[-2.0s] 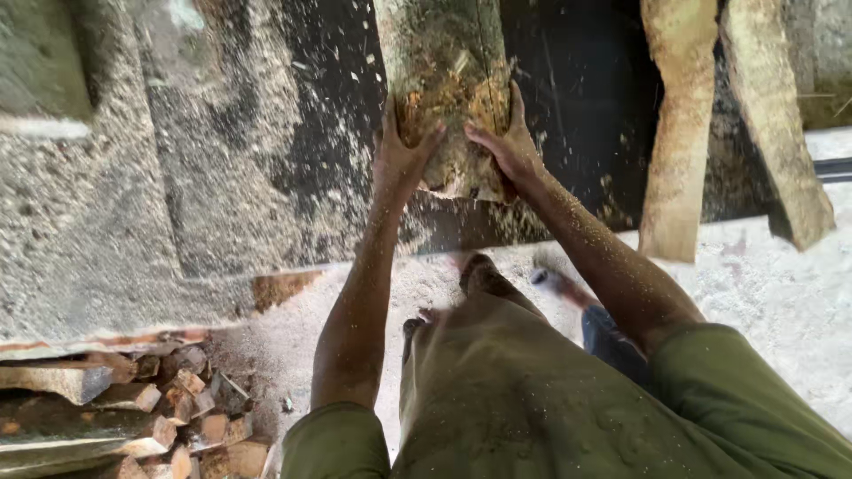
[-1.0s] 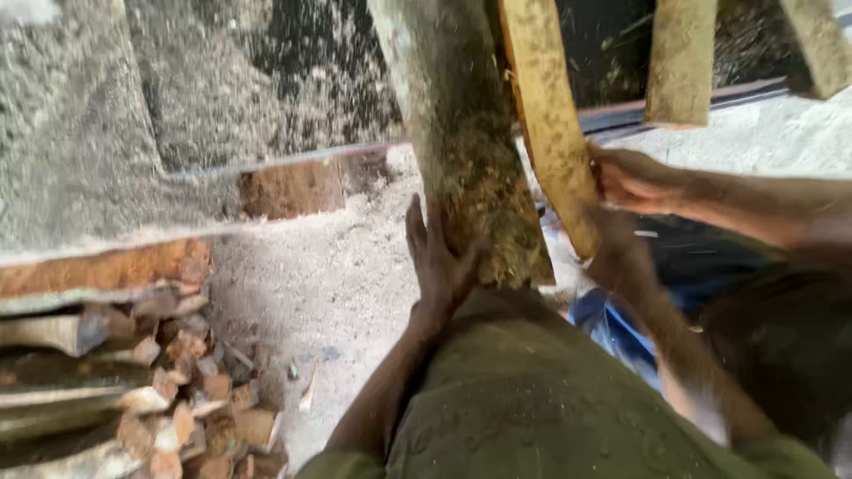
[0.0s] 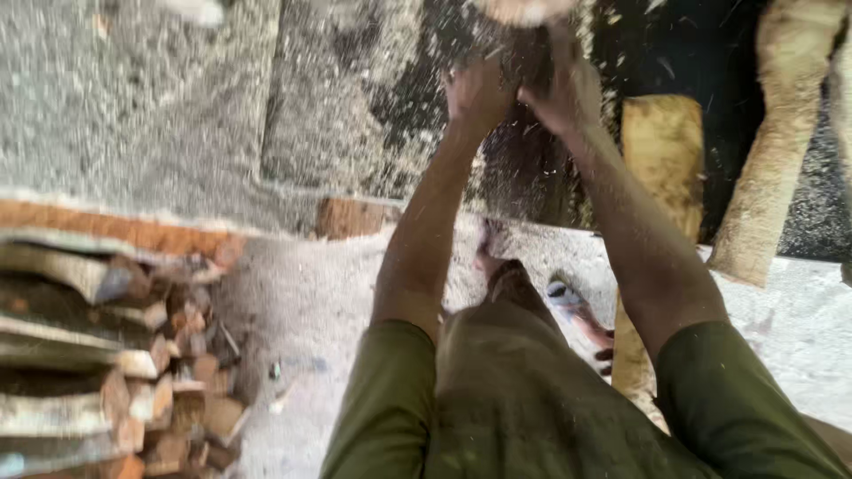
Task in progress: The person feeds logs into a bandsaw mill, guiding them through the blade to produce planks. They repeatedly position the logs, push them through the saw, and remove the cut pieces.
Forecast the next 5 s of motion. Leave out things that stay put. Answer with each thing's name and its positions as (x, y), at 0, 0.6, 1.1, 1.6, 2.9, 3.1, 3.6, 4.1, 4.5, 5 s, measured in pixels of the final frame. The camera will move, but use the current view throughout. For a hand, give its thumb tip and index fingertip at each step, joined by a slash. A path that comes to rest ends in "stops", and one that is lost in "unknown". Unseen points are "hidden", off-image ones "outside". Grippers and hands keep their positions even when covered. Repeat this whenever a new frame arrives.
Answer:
thick mossy log: (523, 11) hidden hidden hidden (608, 73) (604, 100) (606, 172) (635, 254) (677, 246) (677, 246)
thin tapered yellow slab: hidden hidden hidden hidden hidden (559, 65) (557, 132) (552, 209) (527, 219) (550, 250)
left hand: (516, 88)/(492, 52) (407, 374)/(385, 377) (416, 319)/(405, 313) (405, 356)/(393, 355) (565, 43)/(546, 45) (562, 74)/(555, 65) (548, 200)/(535, 197) (565, 294)/(540, 260) (495, 282)/(516, 284) (562, 212)/(562, 204)
right hand: (524, 93)/(549, 33) (512, 302)/(516, 266) (548, 320)/(558, 306) (539, 330)/(548, 314) (611, 28)/(653, 1) (585, 69)/(638, 31) (584, 186)/(658, 137) (620, 315)/(673, 250) (539, 296)/(555, 265) (541, 359)/(547, 308)

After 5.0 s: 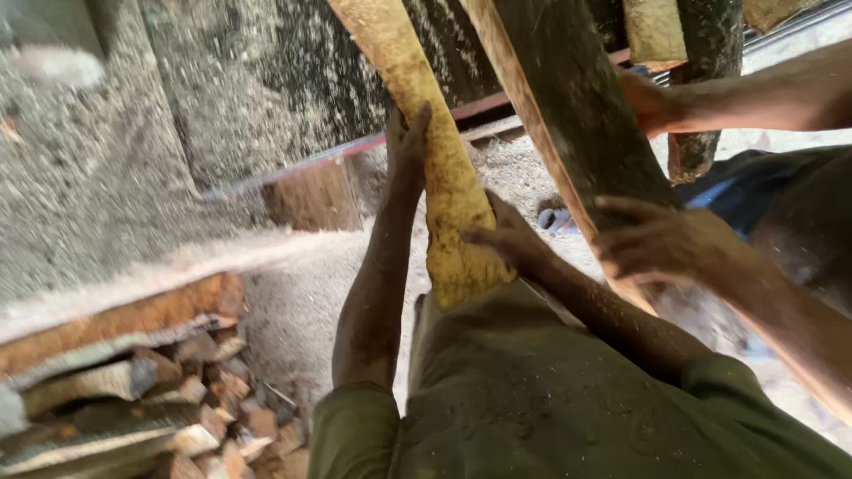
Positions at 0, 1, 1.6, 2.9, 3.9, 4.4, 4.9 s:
thin tapered yellow slab: (433, 140) outside (603, 89) stops
split grey bark-covered wood piece: hidden outside (425, 37) (646, 55) outside stops
left hand: (428, 102)/(432, 100) (405, 202)/(396, 197) (404, 22)/(380, 11) (622, 1)/outside (427, 317)/(422, 334) (408, 283)/(400, 288) (419, 254)/(406, 248)
right hand: (462, 233)/(458, 192) outside (400, 12)/outside (608, 20)/outside (435, 100)/(451, 47) (438, 80)/(457, 35) (461, 109)/(480, 65)

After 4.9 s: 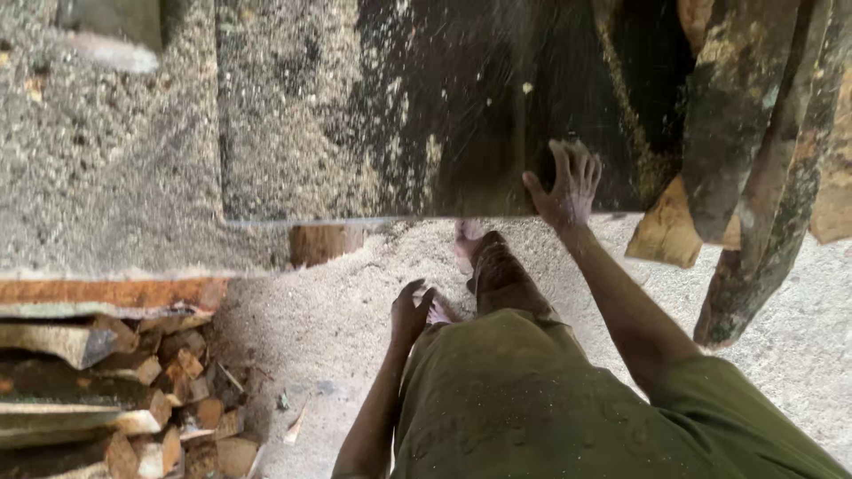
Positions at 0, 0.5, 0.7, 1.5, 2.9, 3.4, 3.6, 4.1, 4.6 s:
log with green sprouts: hidden outside outside (526, 14) hidden hidden hidden hidden outside
broad mossy bark slab: hidden hidden hidden (573, 7) (806, 92) (806, 92) (806, 92) (806, 92) hidden
left hand: (434, 286)/(423, 276) outside outside (526, 50)/(473, 35) (478, 160)/(447, 124) (428, 356)/(402, 357) (427, 342)/(406, 343) (462, 262)/(449, 248) (536, 28)/(502, 5)
right hand: (523, 176)/(555, 143) outside outside (541, 59)/(565, 43) (522, 182)/(532, 136) (535, 171)/(561, 135) (525, 170)/(557, 127) (523, 211)/(529, 172) (591, 49)/(614, 4)

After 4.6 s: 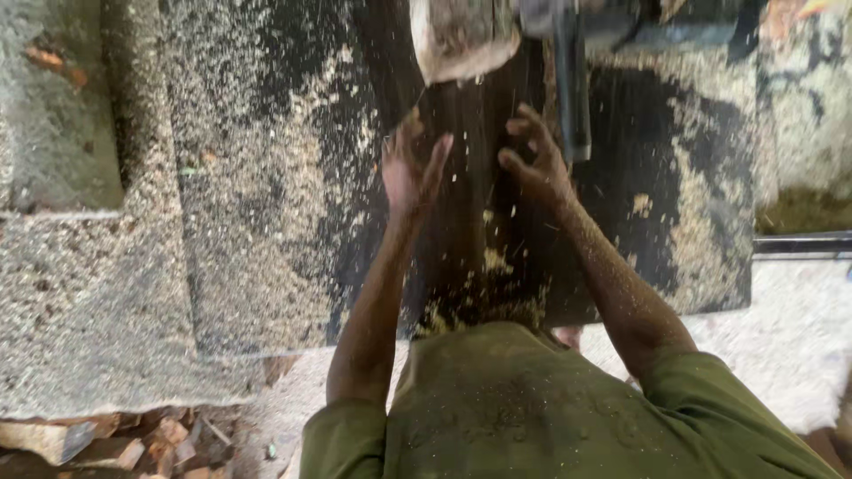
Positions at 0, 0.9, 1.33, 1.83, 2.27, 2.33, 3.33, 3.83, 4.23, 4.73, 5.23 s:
log with green sprouts: (463, 37) (452, 143) (444, 252) (434, 242) hidden hidden hidden hidden hidden hidden hidden
curved pale wood slab: hidden hidden hidden (524, 214) (499, 203) (508, 209) (724, 183) (704, 197) stops
left hand: (446, 138)/(412, 111) (458, 175)/(414, 146) (469, 336)/(428, 294) (500, 361)/(489, 322) unknown
right hand: (504, 153)/(524, 106) (477, 166)/(491, 146) (495, 303)/(511, 259) (528, 290)/(573, 238) (484, 270)/(517, 215) (496, 270)/(529, 217) (678, 231)/(713, 181) (528, 261)/(555, 224) (527, 248)/(555, 213) (528, 246)/(555, 214) (537, 256)/(565, 222)

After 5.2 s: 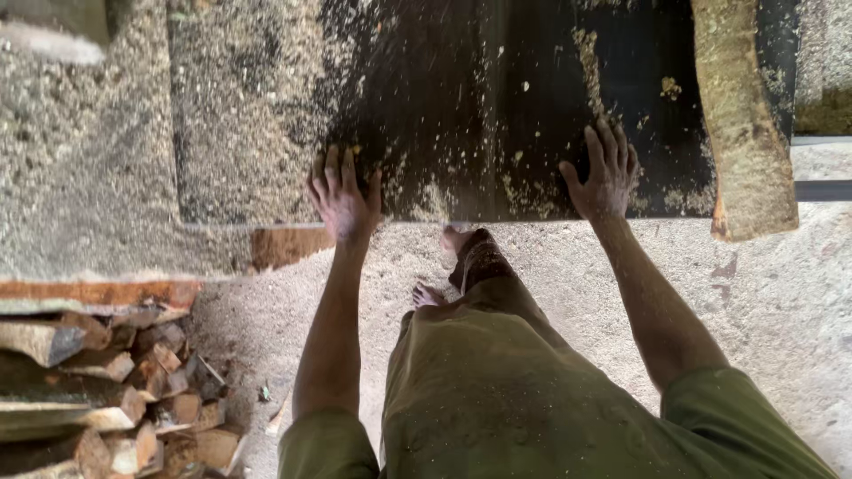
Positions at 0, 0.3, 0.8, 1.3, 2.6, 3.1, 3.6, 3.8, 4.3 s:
log with green sprouts: hidden hidden (479, 15) (484, 42) outside hidden hidden hidden hidden
short yellow wood slab: hidden hidden hidden hidden (542, 69) (694, 77) stops
left hand: (378, 168)/(343, 149) (417, 85)/(382, 64) outside (483, 42)/(439, 9) (472, 12)/outside (518, 113)/(506, 55) (507, 230)/(525, 195) (445, 177)/(450, 150) (356, 159)/(331, 146)
right hand: (561, 162)/(591, 128) (547, 98)/(574, 71) outside (504, 28)/(539, 28) (524, 126)/(553, 85) (652, 125)/(681, 86) (724, 181)/(775, 121) (723, 182)/(780, 114) (515, 135)/(537, 104)

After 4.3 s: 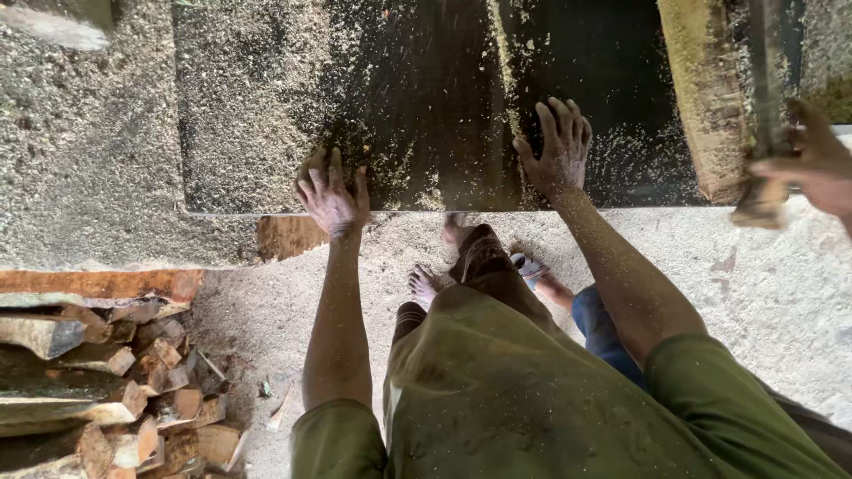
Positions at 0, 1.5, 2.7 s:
left hand: (358, 162)/(332, 148) (373, 178)/(345, 161) (500, 46)/(484, 39)
right hand: (519, 137)/(542, 106) (539, 157)/(566, 120) (524, 5)/outside

